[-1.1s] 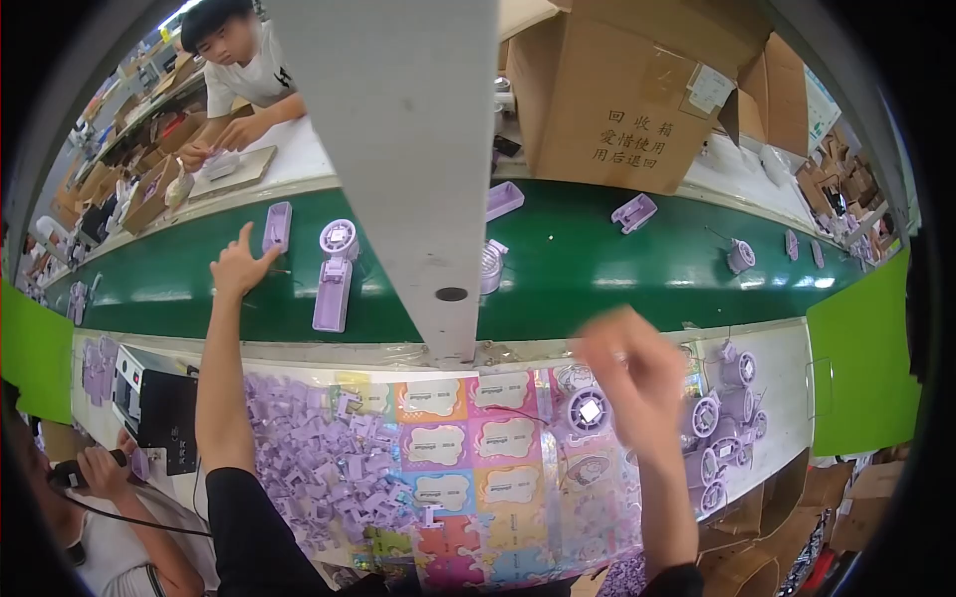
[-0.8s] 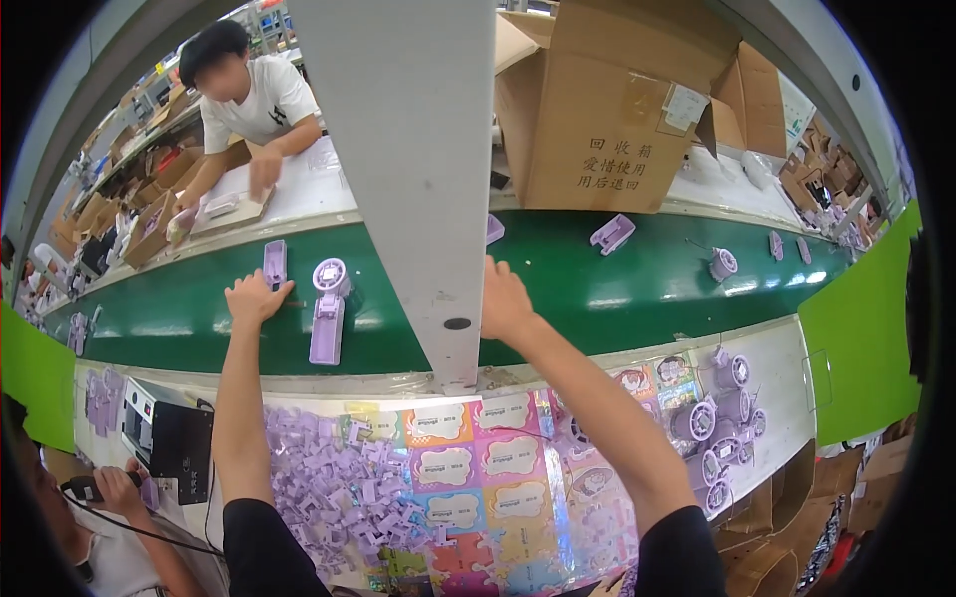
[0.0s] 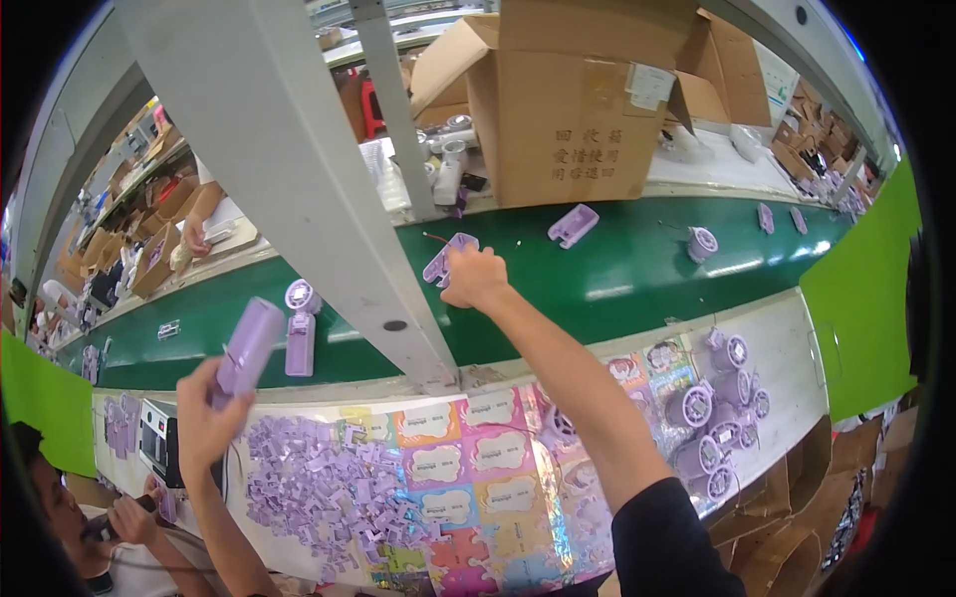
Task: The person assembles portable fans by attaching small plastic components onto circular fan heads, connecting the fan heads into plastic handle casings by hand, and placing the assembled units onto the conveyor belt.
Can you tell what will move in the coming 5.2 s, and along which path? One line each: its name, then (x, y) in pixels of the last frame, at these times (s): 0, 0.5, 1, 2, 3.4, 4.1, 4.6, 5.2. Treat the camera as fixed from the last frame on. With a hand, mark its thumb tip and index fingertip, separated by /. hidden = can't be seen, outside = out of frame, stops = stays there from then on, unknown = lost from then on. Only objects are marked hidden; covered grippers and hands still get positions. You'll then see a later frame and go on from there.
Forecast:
purple fan handle casing: (248, 349) (502, 500) (566, 490) (564, 495) (564, 495) (564, 495) (564, 495) (578, 500)
purple fan handle casing: (448, 260) (616, 341) (625, 381) stops
purple fan handle casing: (572, 225) (572, 225) (572, 225) (515, 398) stops
round purple fan head: hidden hidden hidden (498, 529) (492, 560) (520, 567) (535, 592) (619, 509)
left hand: (249, 395)/(238, 371) (482, 539)/(468, 499) (545, 522)/(531, 496) (519, 534)/(505, 508) (513, 554)/(492, 533) (528, 560)/(530, 546) (536, 576)/(542, 568) (540, 530)/(556, 490)
right hand: (448, 294)/(458, 262) (624, 377)/(628, 336) (595, 323)/(603, 303) (524, 425)/(524, 407) (558, 556)/(564, 543) (543, 568)/(547, 540) (551, 589)/(553, 564) (630, 488)/(641, 469)

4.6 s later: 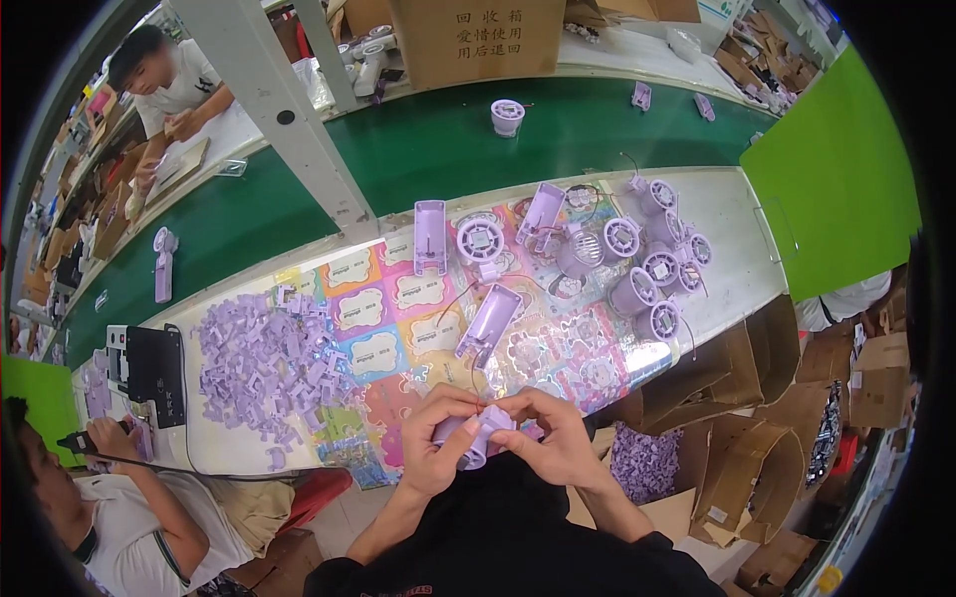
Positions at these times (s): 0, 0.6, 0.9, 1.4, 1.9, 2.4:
purple fan handle casing: (488, 324) (508, 335) (512, 339) (488, 372) (466, 372) (380, 369)
round purple fan head: (472, 437) (564, 361) (598, 355) (569, 380) (524, 366) (439, 362)
left hand: (473, 422)/(479, 413) (477, 379)/(484, 326) (491, 362)/(527, 348) (480, 395)/(493, 348) (481, 393)/(483, 344) (402, 380)/(400, 344)
right hand: (493, 439)/(491, 408) (565, 326)/(575, 307) (579, 361)/(607, 332) (553, 409)/(540, 377) (532, 396)/(499, 371) (472, 371)/(452, 328)

